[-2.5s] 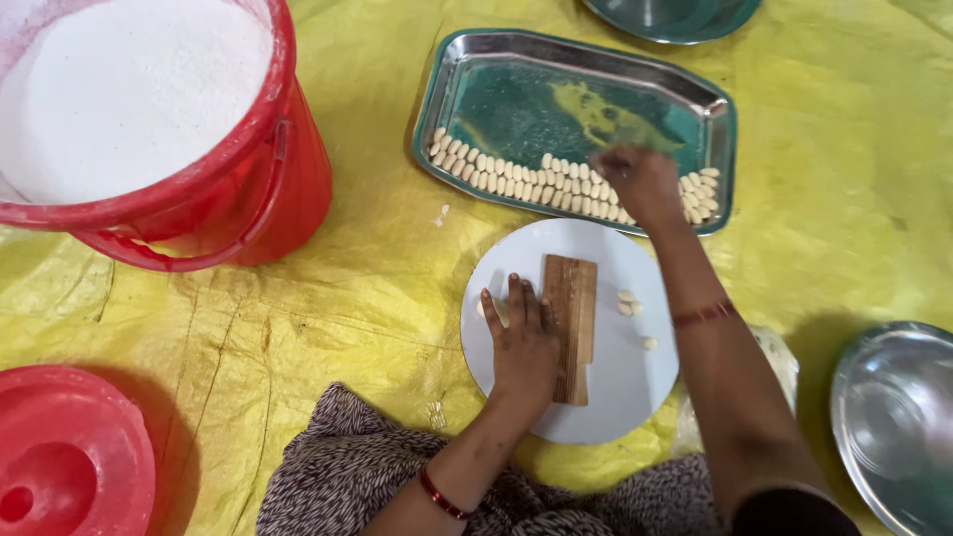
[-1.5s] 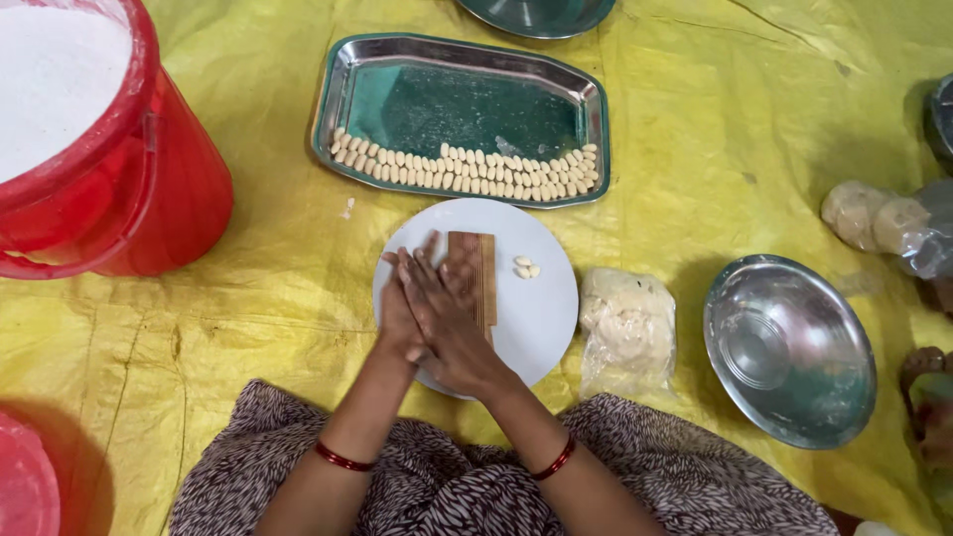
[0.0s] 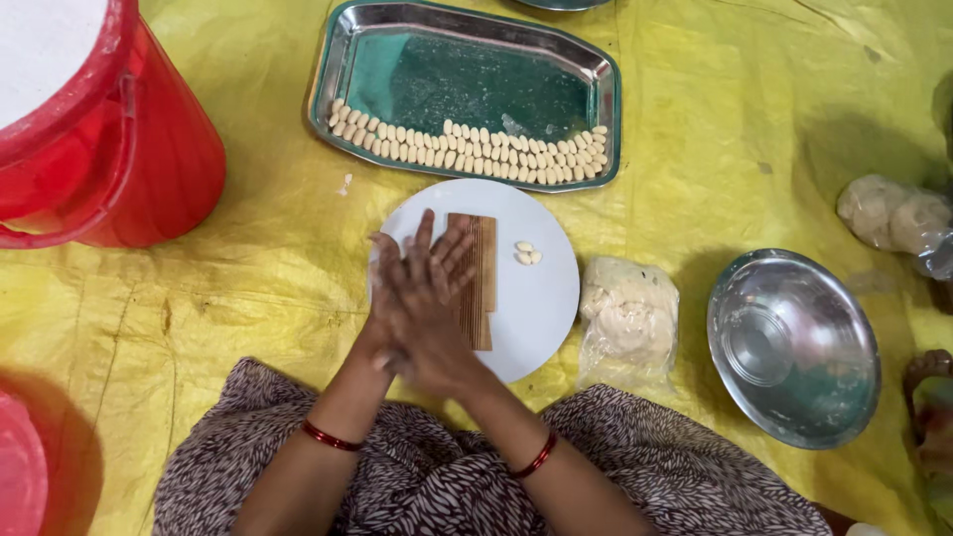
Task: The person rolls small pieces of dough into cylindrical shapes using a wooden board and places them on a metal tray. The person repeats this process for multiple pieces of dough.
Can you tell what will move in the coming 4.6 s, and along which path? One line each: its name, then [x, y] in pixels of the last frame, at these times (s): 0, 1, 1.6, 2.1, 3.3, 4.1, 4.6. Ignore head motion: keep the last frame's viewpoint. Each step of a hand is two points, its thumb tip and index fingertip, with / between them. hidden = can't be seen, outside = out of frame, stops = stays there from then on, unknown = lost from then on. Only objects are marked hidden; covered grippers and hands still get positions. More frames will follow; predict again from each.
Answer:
small dough piece: hidden [444, 317] [420, 300] [470, 263] [485, 235] [458, 132] [452, 138]
left hand: [401, 255]/[445, 224] [414, 248]/[473, 250] [366, 221]/[430, 205] [445, 225]/[446, 215] [470, 327]/[460, 266] [461, 321]/[468, 272] [469, 320]/[470, 283]
right hand: [367, 334]/[391, 243] [460, 241]/[420, 221] [419, 315]/[426, 291] [464, 273]/[467, 254] [482, 215]/[493, 207] [459, 129]/[456, 122] [455, 127]/[444, 129]

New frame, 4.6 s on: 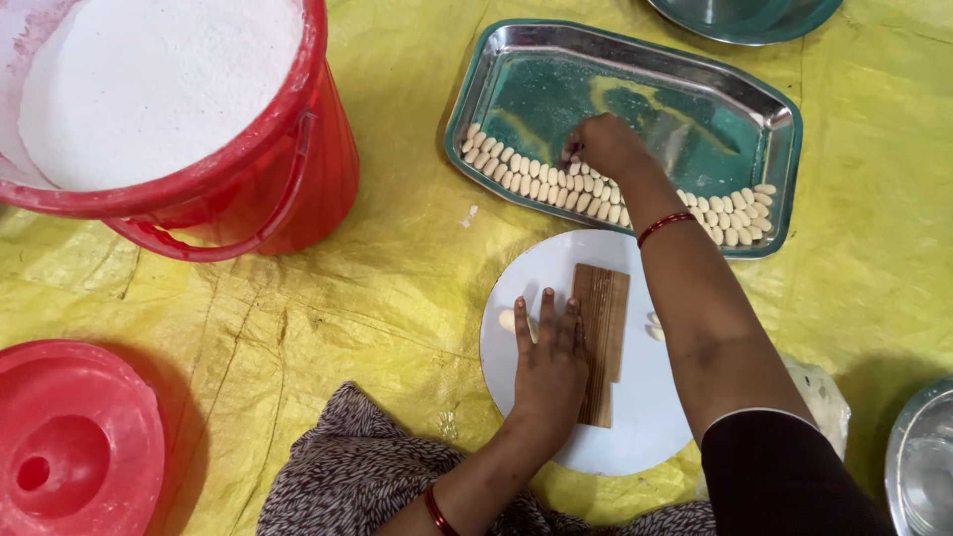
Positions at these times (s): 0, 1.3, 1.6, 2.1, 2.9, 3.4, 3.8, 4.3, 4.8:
small dough piece: hidden [670, 347] [584, 349] [572, 365] [551, 392] [556, 377] [560, 363] [566, 380] [569, 375]
left hand: [564, 369]/[571, 328] [601, 317]/[597, 296] [547, 284]/[593, 272] [508, 262]/[577, 253] [481, 258]/[565, 249] [462, 262]/[543, 236] [463, 272]/[558, 230] [484, 280]/[577, 245] [492, 285]/[587, 246]
right hand: [577, 153]/[565, 154] [644, 326]/[669, 321] [536, 362]/[577, 265] [516, 393]/[512, 329] [542, 352]/[530, 319] [541, 368]/[520, 330] [593, 328]/[639, 275] [545, 339]/[548, 300] [545, 341]/[564, 297]

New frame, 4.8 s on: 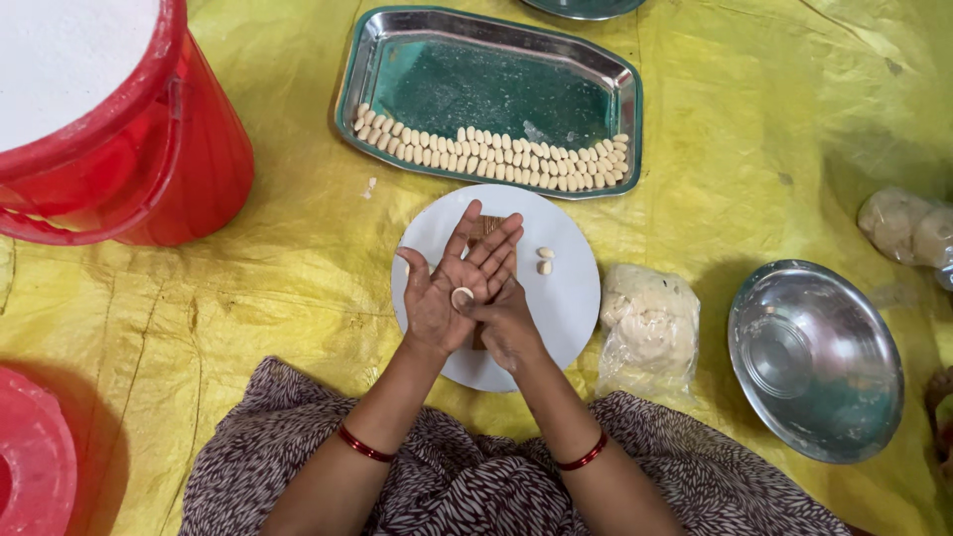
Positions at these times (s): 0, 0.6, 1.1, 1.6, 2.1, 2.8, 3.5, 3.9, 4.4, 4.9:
small dough piece: [462, 296] [457, 292] [462, 285] [493, 263] [493, 256] [492, 244] [491, 127] [459, 134] stops
left hand: [396, 244]/[480, 202] [389, 243]/[463, 198] [391, 231]/[445, 200] [484, 316]/[483, 271] [482, 323]/[477, 304] [499, 337]/[486, 299] [499, 331]/[493, 284] [495, 323]/[492, 294] [498, 322]/[495, 293] [497, 301]/[491, 259]
right hand: [461, 299]/[476, 260] [496, 260]/[528, 229] [461, 288]/[471, 273] [496, 270]/[500, 259] [498, 254]/[509, 218] [501, 262]/[509, 240] [500, 134]/[496, 127] [466, 127]/[461, 130] [472, 127]/[461, 128] [575, 271]/[583, 263]

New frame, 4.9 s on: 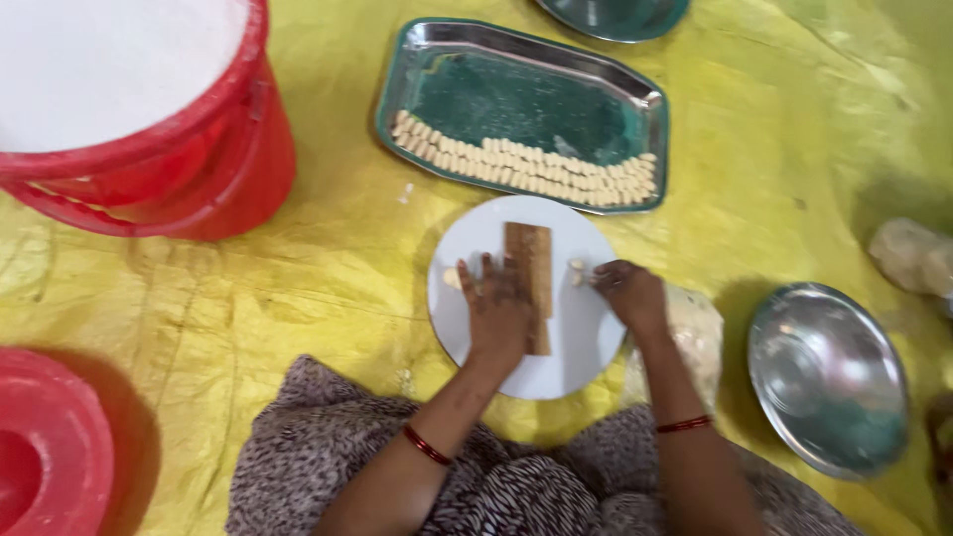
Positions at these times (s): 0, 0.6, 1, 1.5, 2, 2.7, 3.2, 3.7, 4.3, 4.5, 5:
small dough piece: [576, 278] hidden hidden hidden hidden [493, 328] [526, 265] [517, 266] [522, 243] [524, 242] [518, 185]
left hand: [516, 310]/[512, 268] [490, 260]/[545, 265] [482, 312]/[532, 248] [465, 271]/[530, 243] [467, 267]/[550, 268] [456, 244]/[538, 238] [532, 282]/[517, 257] [494, 317]/[494, 292] [493, 315]/[496, 274] [496, 317]/[500, 273] [509, 331]/[509, 283]
right hand: [591, 284]/[598, 276] [488, 313]/[500, 246] [495, 321]/[517, 253] [444, 342]/[451, 267] [458, 333]/[468, 249] [504, 303]/[508, 269] [521, 275]/[530, 262] [516, 271]/[518, 255] [520, 236]/[533, 213] [525, 228]/[535, 219] [525, 187]/[526, 182]

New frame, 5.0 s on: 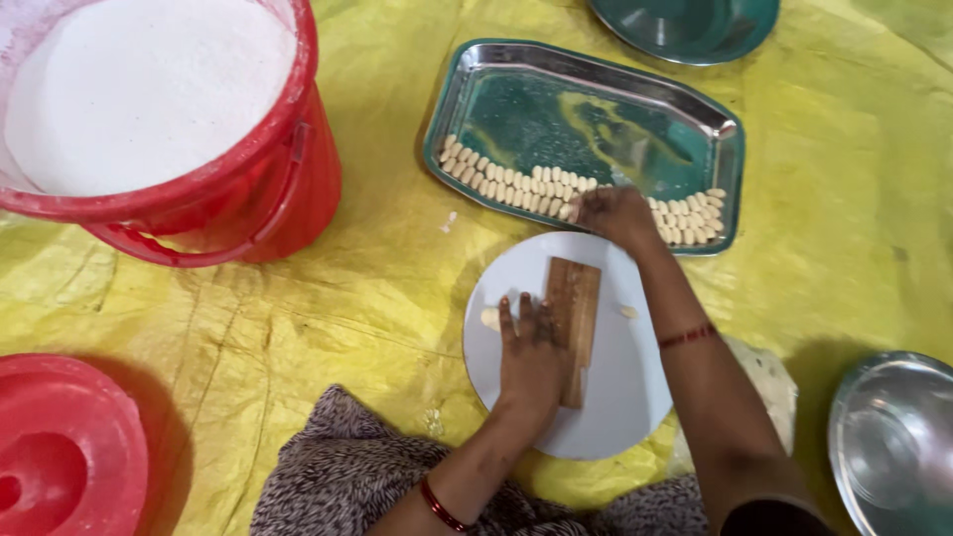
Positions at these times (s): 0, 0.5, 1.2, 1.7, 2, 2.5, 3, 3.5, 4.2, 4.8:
small dough piece: [567, 211] [529, 166] stops
small dough piece: [628, 311] [628, 311] [628, 311] [628, 311] [628, 322] hidden hidden hidden [530, 371] [579, 304]
left hand: [547, 366]/[551, 315] [553, 371]/[551, 331] [556, 367]/[550, 338] [563, 369]/[557, 321] [551, 334]/[552, 300] [514, 292]/[573, 282] [508, 303]/[560, 274] [508, 300]/[576, 301] [471, 276]/[555, 269] [541, 344]/[544, 299]
right hand: [575, 212]/[577, 206] [538, 161]/[525, 159] [552, 160]/[528, 163] [585, 175]/[568, 171] [619, 315]/[630, 306] [502, 370]/[513, 294] [510, 364]/[541, 272] [465, 364]/[497, 288] [527, 357]/[528, 330] [566, 301]/[580, 292]

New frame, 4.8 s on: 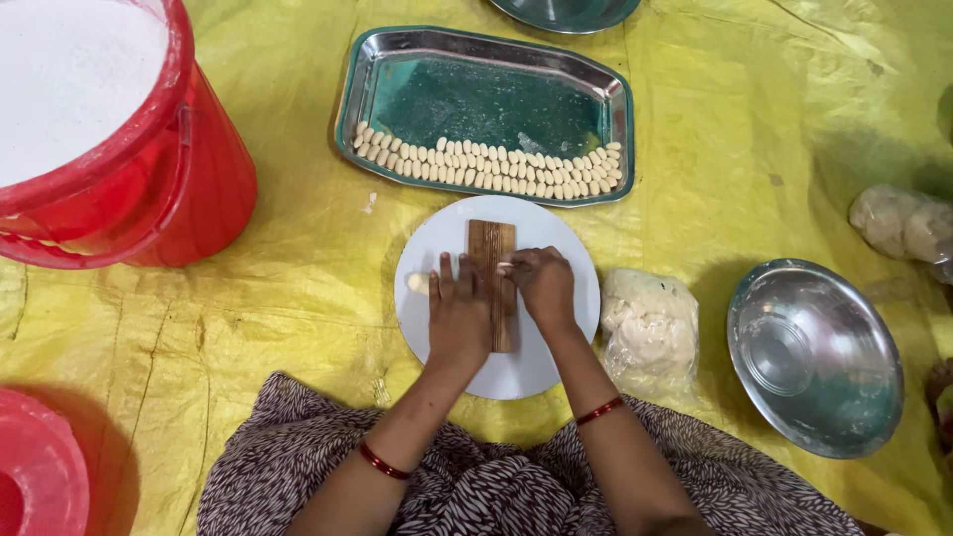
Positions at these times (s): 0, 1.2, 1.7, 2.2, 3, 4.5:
small dough piece: [506, 265] [496, 245] [440, 143] stops
thick dough log: [421, 283] [421, 283] [421, 283] [421, 283] [421, 283] [464, 331]
left hand: [483, 311]/[480, 269] [491, 327]/[486, 291] [504, 337]/[498, 307] [506, 344]/[499, 320] [515, 340]/[507, 315] [487, 306]/[486, 318]
right hand: [502, 269]/[513, 259] [505, 259]/[509, 244] [442, 143]/[446, 135] [449, 140]/[438, 149] [462, 132]/[447, 135] [483, 321]/[483, 305]

